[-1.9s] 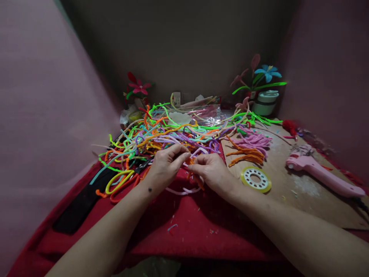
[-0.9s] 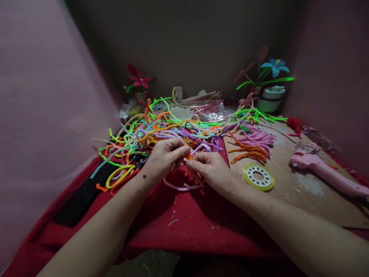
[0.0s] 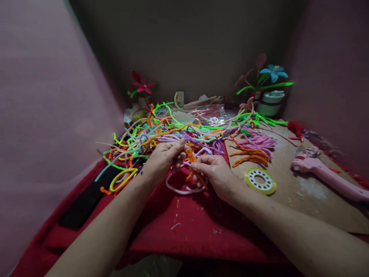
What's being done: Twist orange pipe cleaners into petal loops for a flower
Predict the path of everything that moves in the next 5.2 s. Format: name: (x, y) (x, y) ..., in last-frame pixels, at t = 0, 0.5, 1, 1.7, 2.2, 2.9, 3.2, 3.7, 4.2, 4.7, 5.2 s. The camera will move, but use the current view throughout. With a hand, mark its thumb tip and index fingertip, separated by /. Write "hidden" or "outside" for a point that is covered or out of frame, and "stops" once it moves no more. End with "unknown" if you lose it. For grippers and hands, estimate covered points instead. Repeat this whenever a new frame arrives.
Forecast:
short folded orange pipe cleaner: (192, 158) (195, 162) (196, 161) (196, 160) (195, 161) (200, 154) (200, 154) (197, 152) (198, 154) (200, 153) (198, 157)
left hand: (185, 141)/(187, 155) (199, 157)/(187, 168) (194, 153)/(186, 164) (196, 154)/(189, 161) (196, 156)/(189, 164) (199, 161)/(196, 168) (199, 157)/(194, 164) (201, 158)/(194, 158) (200, 160)/(195, 161) (203, 160)/(194, 164) (199, 161)/(193, 165)
right hand: (190, 166)/(195, 172) (192, 167)/(195, 173) (192, 166)/(197, 172) (193, 164)/(197, 171) (192, 167)/(195, 173) (196, 154)/(199, 158) (198, 154)/(199, 156) (198, 158)/(199, 159) (200, 155)/(197, 154) (202, 153)/(199, 164) (201, 153)/(195, 152)

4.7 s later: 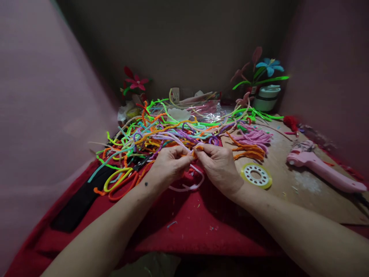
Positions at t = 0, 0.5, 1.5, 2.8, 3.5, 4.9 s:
short folded orange pipe cleaner: (195, 151) (193, 154) (188, 152) (191, 148) (192, 152) (196, 151)
left hand: (198, 158)/(190, 162) (194, 158)/(189, 163) (188, 158)/(182, 162) (191, 152)/(187, 157) (191, 151)/(189, 153) (191, 157)/(187, 168)
right hand: (197, 150)/(195, 161) (197, 151)/(191, 149) (205, 131)/(202, 131) (189, 149)/(191, 151) (189, 154)/(191, 161) (193, 151)/(196, 158)

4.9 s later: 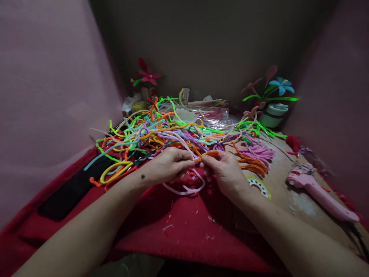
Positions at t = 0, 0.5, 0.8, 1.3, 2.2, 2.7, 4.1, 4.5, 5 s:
left hand: (198, 162)/(192, 172) (194, 156)/(195, 160) (203, 167)/(198, 171) (189, 147)/(193, 146) (197, 162)/(198, 167) (202, 163)/(200, 167) (200, 161)/(201, 172) (203, 165)/(198, 175) (206, 167)/(200, 177)
right hand: (200, 156)/(202, 163) (198, 157)/(202, 165) (201, 159)/(205, 165) (205, 152)/(211, 159) (202, 157)/(206, 163) (204, 156)/(211, 164) (202, 156)/(207, 166) (204, 154)/(209, 165) (201, 155)/(203, 159)

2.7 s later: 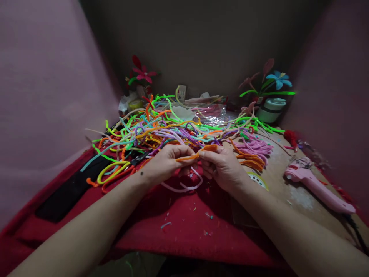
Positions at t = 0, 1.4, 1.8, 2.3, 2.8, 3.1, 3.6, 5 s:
short folded orange pipe cleaner: (198, 155) (203, 150) (204, 150) (203, 149) (205, 144) (200, 121) (249, 150) hidden
left hand: (198, 160)/(197, 165) (196, 159)/(198, 169) (200, 163)/(195, 173) (202, 164)/(197, 175) (201, 158)/(193, 169) (198, 137)/(193, 147) (246, 154)/(236, 160) (175, 151)/(175, 155)
right hand: (200, 154)/(208, 161) (198, 154)/(203, 163) (200, 152)/(205, 163) (197, 152)/(200, 157) (201, 144)/(201, 153) (190, 165)/(191, 172) (178, 178)/(177, 181) (185, 178)/(183, 183)

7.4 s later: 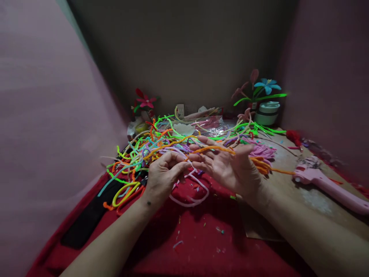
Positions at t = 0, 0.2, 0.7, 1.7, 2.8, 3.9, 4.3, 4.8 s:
long orange pipe cleaner: (234, 153) (234, 171) (243, 167) (236, 170) (241, 167) (238, 160) stops
scissors with red and yellow handles: (137, 189) (137, 189) (137, 189) (136, 186) (170, 189) (177, 189) (178, 191) (177, 195)
left hand: (189, 163)/(184, 165) (196, 169)/(190, 171) (199, 172)/(197, 172) (138, 188)/(135, 191) (162, 194)/(175, 179) (165, 193)/(180, 181) (164, 196)/(178, 184) (162, 202)/(178, 187)
right hand: (241, 149)/(202, 141) (198, 169)/(194, 162) (199, 168)/(197, 170) (198, 169)/(198, 175) (198, 170)/(197, 178) (205, 173)/(207, 176) (207, 174)/(210, 177) (205, 174)/(212, 178)

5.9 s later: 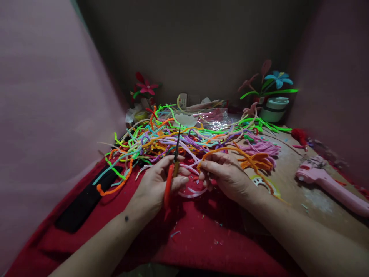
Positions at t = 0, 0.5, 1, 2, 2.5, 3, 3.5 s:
long orange pipe cleaner: (249, 159) (258, 183) (258, 180) (260, 179) (262, 181) (261, 181) (250, 190)
scissors with red and yellow handles: (174, 164) (185, 158) (185, 158) (187, 175) (189, 176) (192, 180) (180, 162)
left hand: (190, 178)/(185, 162) (200, 170)/(195, 157) (199, 174)/(198, 158) (194, 185)/(198, 177) (181, 186)/(197, 171) (188, 191)/(202, 177) (196, 174)/(196, 164)
right hand: (200, 164)/(201, 170) (198, 168)/(200, 173) (196, 166)/(195, 172) (209, 168)/(206, 170) (216, 162)/(213, 163) (214, 165)/(211, 164) (197, 173)/(198, 173)

